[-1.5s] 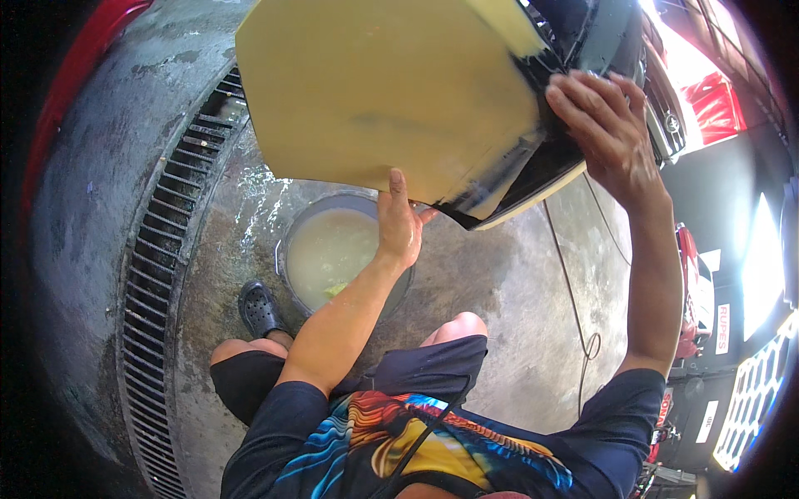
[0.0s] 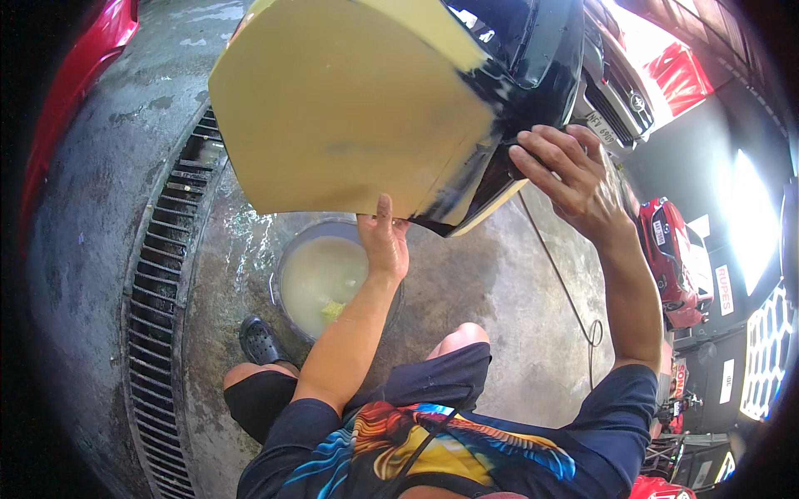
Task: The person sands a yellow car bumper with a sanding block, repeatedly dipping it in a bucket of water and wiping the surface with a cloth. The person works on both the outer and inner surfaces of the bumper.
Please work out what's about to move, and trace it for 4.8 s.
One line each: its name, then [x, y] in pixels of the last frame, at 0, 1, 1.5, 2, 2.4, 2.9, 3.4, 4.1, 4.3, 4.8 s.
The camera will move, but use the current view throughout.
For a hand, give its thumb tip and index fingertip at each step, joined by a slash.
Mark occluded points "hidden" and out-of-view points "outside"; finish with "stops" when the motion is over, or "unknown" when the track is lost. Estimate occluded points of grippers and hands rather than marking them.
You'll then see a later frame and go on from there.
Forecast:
black sanding block: [527, 145] [538, 126] [485, 144] [492, 136] [458, 139] [502, 135] [520, 146] [483, 122] [511, 114] [529, 152]
left hand: [381, 197]/[376, 180] [398, 197]/[395, 182] [430, 196]/[411, 181] [435, 198]/[418, 183] [436, 198]/[419, 185] [436, 199]/[422, 187] [437, 201]/[422, 188] [431, 197]/[423, 192] [434, 201]/[421, 190] [428, 199]/[416, 185]
right hand: [541, 171]/[516, 146] [560, 141]/[533, 117] [512, 166]/[479, 151] [508, 171]/[480, 159] [489, 164]/[457, 150] [514, 169]/[481, 154] [527, 157]/[494, 144] [519, 137]/[479, 123] [521, 150]/[485, 137] [507, 200]/[486, 182]

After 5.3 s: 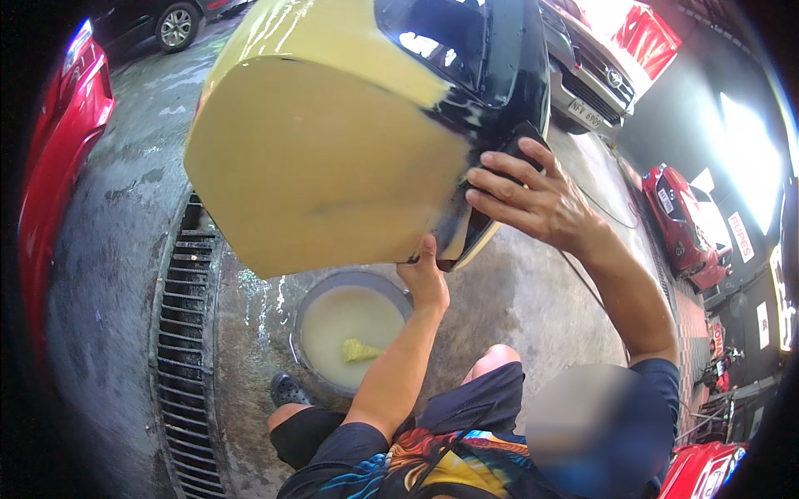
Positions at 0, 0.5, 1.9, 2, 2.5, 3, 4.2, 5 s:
black sanding block: [512, 152] [420, 242] hidden hidden [348, 323] [344, 330] hidden [363, 342]
yellow cloth: [360, 351] [360, 351] [359, 338] [373, 315] [530, 143] [311, 37] [355, 349] [384, 338]
left hand: [426, 239]/[412, 224] [418, 250]/[415, 240] [349, 315]/[360, 318] [355, 299]/[363, 294] [499, 141]/[499, 118] [306, 34]/[298, 18] [355, 356]/[346, 340] [410, 358]/[403, 354]
right hand: [493, 200]/[461, 188] [421, 295]/[389, 286] [357, 328]/[356, 315] [355, 329]/[352, 317] [351, 333]/[348, 319] [349, 339]/[345, 326] [361, 333]/[361, 321] [361, 362]/[363, 336]

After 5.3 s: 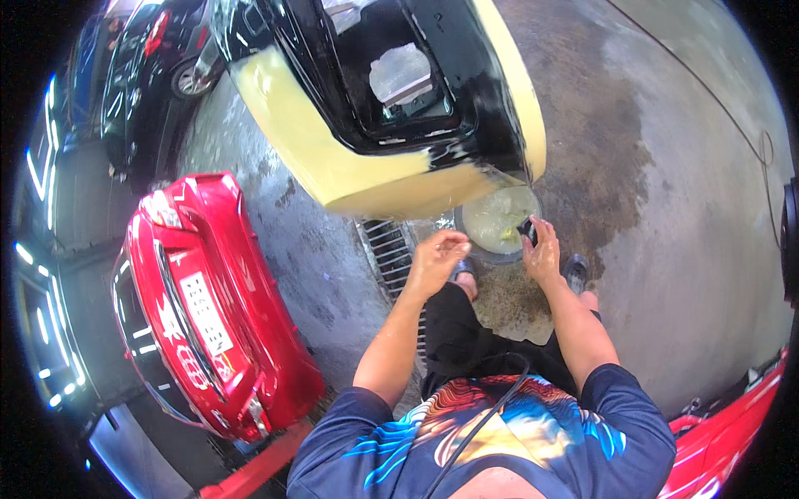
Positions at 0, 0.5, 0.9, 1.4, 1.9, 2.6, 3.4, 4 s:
black sanding block: [527, 230] [508, 211] [502, 155] [513, 143] [473, 150] [495, 143] [436, 165] [458, 155]
left hand: [468, 248]/[465, 241] [312, 218]/[319, 219] [288, 186]/[300, 177] [302, 198]/[324, 161] [316, 197]/[329, 165] stops
right hand: [525, 242]/[533, 218] [498, 212]/[527, 198] [492, 159]/[519, 150] [495, 154]/[517, 142] [472, 153]/[485, 141] [476, 156]/[490, 146] [437, 167]/[445, 150] [454, 165]/[466, 151]

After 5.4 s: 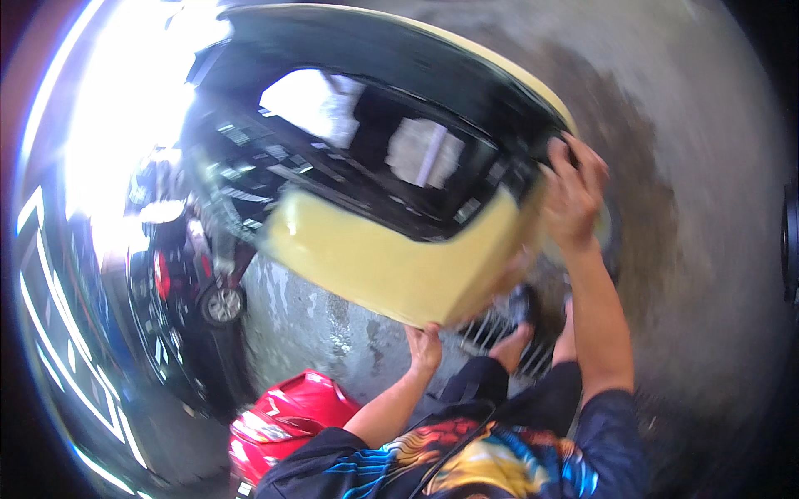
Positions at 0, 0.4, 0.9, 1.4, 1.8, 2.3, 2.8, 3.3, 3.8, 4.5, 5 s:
black sanding block: [557, 152] [546, 166] [563, 149] [552, 153] [540, 152] [562, 145] [541, 157] [542, 158] [538, 171] [569, 167] [541, 167]
left hand: [432, 318]/[417, 302] [453, 315]/[421, 293] [456, 313]/[422, 292] [453, 311]/[421, 291] [428, 320]/[417, 296] [417, 322]/[408, 294] stops
right hand: [549, 173]/[553, 147] [546, 173]/[547, 149] [555, 165]/[560, 141] [549, 163]/[552, 140] [538, 170]/[540, 147] [554, 167]/[565, 143] [530, 182]/[541, 156] [528, 187]/[535, 162] [530, 187]/[535, 163] [555, 183]/[571, 159] [529, 195]/[538, 170]

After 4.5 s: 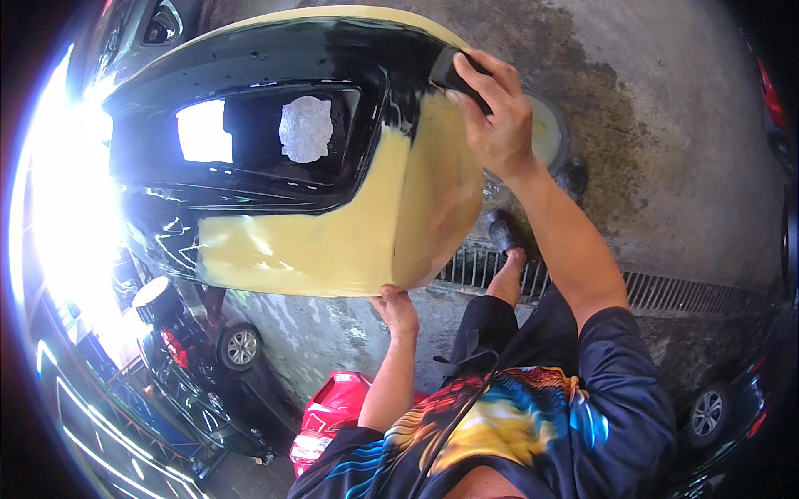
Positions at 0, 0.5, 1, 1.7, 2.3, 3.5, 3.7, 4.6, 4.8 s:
black sanding block: [457, 75] [429, 89] [426, 108] [428, 107] [431, 94] [461, 86] [436, 69] [429, 96] [435, 77]
right hand: [452, 98]/[453, 67] [431, 121]/[425, 93] [428, 128]/[422, 100] [432, 130]/[429, 103] [433, 109]/[426, 85] [446, 110]/[454, 80] [437, 93]/[436, 66] [428, 118]/[429, 91] [432, 111]/[429, 84]

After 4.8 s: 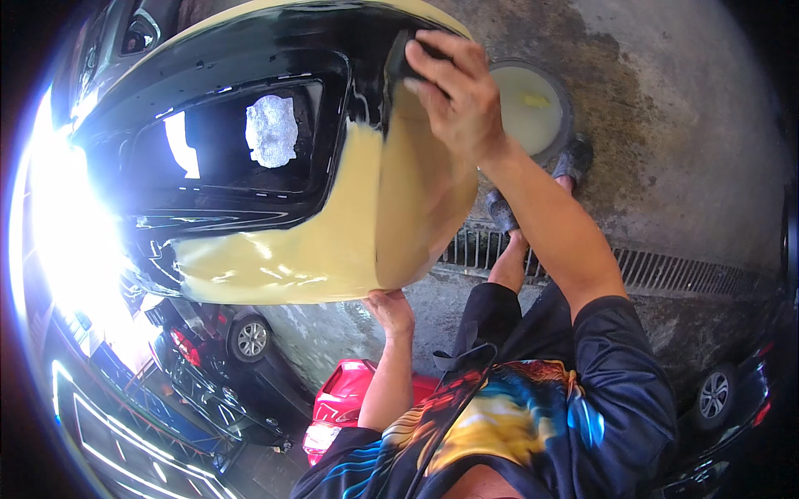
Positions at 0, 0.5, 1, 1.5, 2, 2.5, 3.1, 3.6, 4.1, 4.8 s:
black sanding block: [409, 57] [395, 77] [379, 69] [378, 59] [390, 22] [367, 68] [363, 56] [370, 59] [374, 64] [357, 63]
left hand: [371, 299]/[357, 263] [371, 296]/[357, 265] [373, 294]/[362, 265] [376, 293]/[364, 265] [392, 279]/[386, 264] [394, 280]/[386, 259] [400, 276]/[383, 259] stops
right hand: [410, 96]/[403, 66] [399, 99]/[382, 73] [389, 88]/[364, 66] [386, 76]/[358, 52] [402, 43]/[373, 14] [385, 83]/[345, 63] [383, 72]/[344, 46] [392, 83]/[348, 68] [390, 74]/[344, 60] [386, 72]/[337, 69]

